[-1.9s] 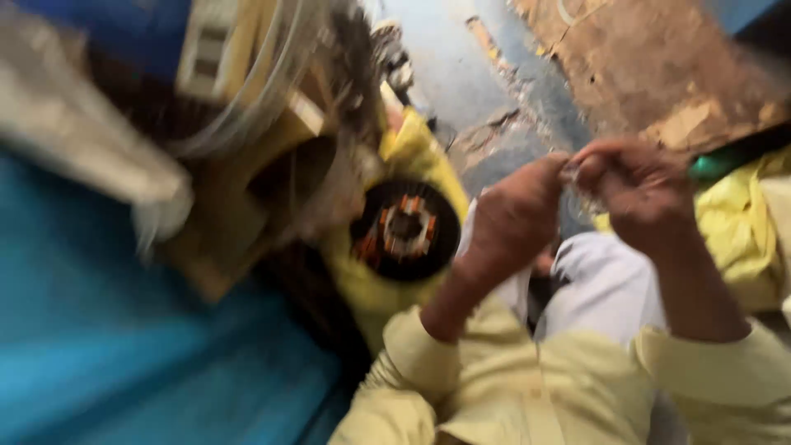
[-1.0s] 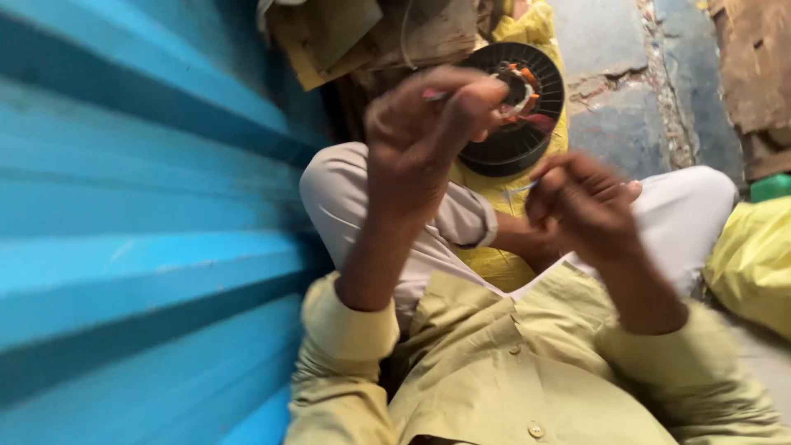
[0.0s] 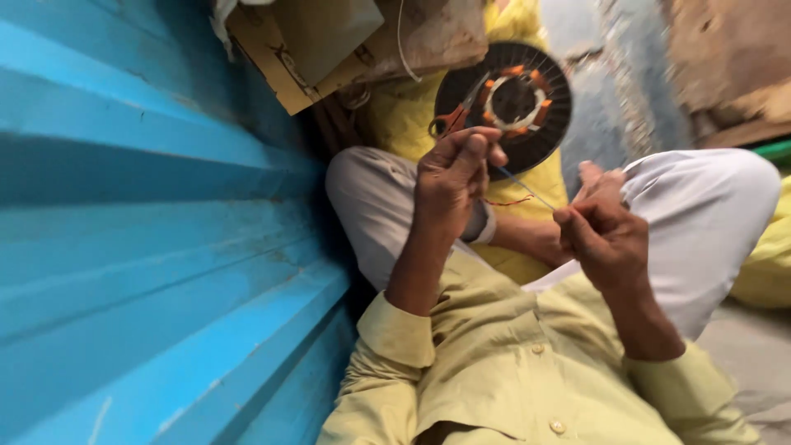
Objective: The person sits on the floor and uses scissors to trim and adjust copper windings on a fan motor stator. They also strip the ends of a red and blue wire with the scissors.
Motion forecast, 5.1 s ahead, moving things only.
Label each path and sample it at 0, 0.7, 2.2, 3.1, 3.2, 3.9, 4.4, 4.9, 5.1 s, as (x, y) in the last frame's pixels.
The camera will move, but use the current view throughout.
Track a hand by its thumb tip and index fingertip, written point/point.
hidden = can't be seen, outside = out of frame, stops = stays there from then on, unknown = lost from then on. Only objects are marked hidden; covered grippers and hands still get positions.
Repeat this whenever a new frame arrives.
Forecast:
red and blue twisted wire: (509, 185) hidden (479, 237) (479, 235) (481, 235) (478, 223) (434, 138) (452, 134) (474, 138)
orange-handled scissors: (456, 116) (456, 116) (456, 116) (456, 116) (456, 116) (456, 116) (456, 116) (479, 154) (512, 197)
left hand: (477, 139)/(494, 133) (463, 188)/(471, 177) unknown
right hand: (566, 212)/(560, 218) (551, 199)/(555, 191) (497, 296)/(490, 282) (503, 299)/(487, 281) (504, 300)/(490, 281) (493, 274)/(476, 258) (449, 195)/(439, 157) (491, 185)/(489, 174) (539, 213)/(534, 203)

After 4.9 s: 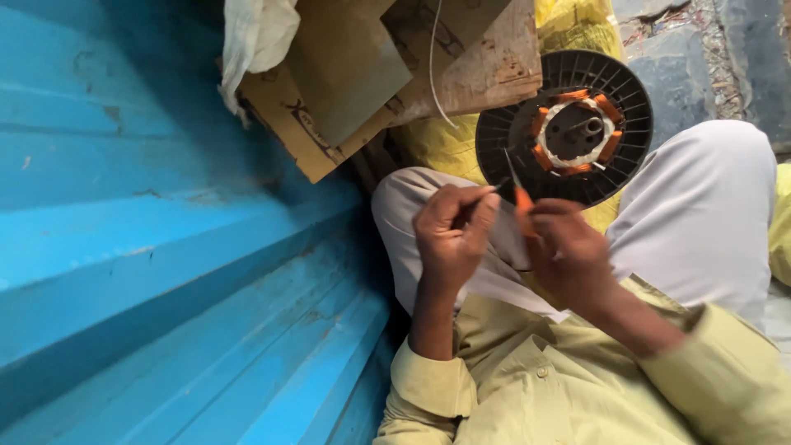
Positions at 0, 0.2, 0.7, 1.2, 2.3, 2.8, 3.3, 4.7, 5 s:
red and blue twisted wire: (494, 188) (520, 194) (538, 188) (556, 202) (561, 212) (564, 211) (561, 216) (555, 231) (550, 229)
orange-handled scissors: (523, 201) (556, 248) (625, 280) (624, 286) (592, 254) (600, 248) (599, 249) (605, 272) (636, 239)
left hand: (495, 196)/(490, 191) (516, 202)/(512, 195) (535, 199)/(540, 183) (554, 209)/(560, 196) (561, 216)/(559, 208) (561, 216)/(561, 209) (561, 220)/(560, 215) (575, 253)/(554, 238) (579, 240)/(554, 230)
right hand: (532, 233)/(531, 222) (585, 267)/(579, 252) (678, 290)/(655, 300) (596, 317)/(581, 239) (569, 287)/(569, 229) (568, 277)/(569, 217) (571, 276)/(572, 222) (580, 304)/(570, 252) (600, 267)/(606, 220)

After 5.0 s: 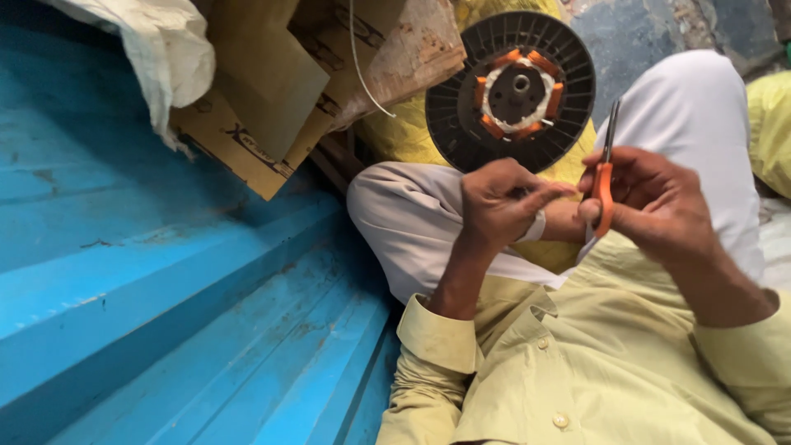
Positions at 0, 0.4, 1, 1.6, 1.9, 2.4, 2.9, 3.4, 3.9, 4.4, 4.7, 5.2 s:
red and blue twisted wire: (534, 189) (538, 165) (537, 205) (545, 180) (541, 196) (543, 172) (541, 171) (546, 187) stops
orange-handled scissors: (604, 180) (598, 213) (594, 204) (583, 220) (584, 227) (636, 176) (592, 234) (576, 217) (574, 215) (572, 220) (571, 215) (573, 212)
left hand: (566, 192)/(539, 189) (544, 175)/(543, 162) (537, 176)/(533, 166) (560, 191)/(551, 178) (565, 204)/(543, 197) (569, 195)/(538, 168) (542, 174)/(542, 164) (554, 186)/(553, 178) (550, 191)/(547, 184) (544, 187)/(548, 187) (543, 183)/(549, 182) (551, 184)/(550, 178)
right hand: (597, 214)/(593, 164) (597, 253)/(585, 189) (591, 241)/(580, 183) (593, 253)/(567, 201) (592, 264)/(566, 211) (615, 214)/(626, 159) (590, 272)/(575, 213) (578, 254)/(570, 198) (576, 249)/(566, 194) (572, 253)/(561, 197) (569, 246)/(561, 194) (580, 235)/(570, 188)

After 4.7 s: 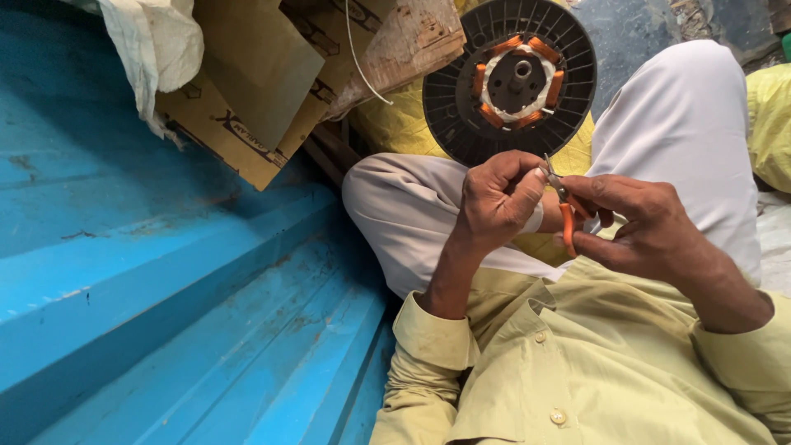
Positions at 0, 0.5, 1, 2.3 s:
red and blue twisted wire: (544, 173) (541, 177) (534, 194) (518, 158)
orange-handled scissors: (567, 205) (569, 202) (569, 223) (625, 132)
left hand: (540, 173)/(545, 171) (547, 173)/(546, 168) (566, 214)/(536, 201) (533, 184)/(514, 157)
right hand: (565, 237)/(558, 184) (575, 226)/(566, 177) (575, 262)/(551, 205) (608, 160)/(630, 111)

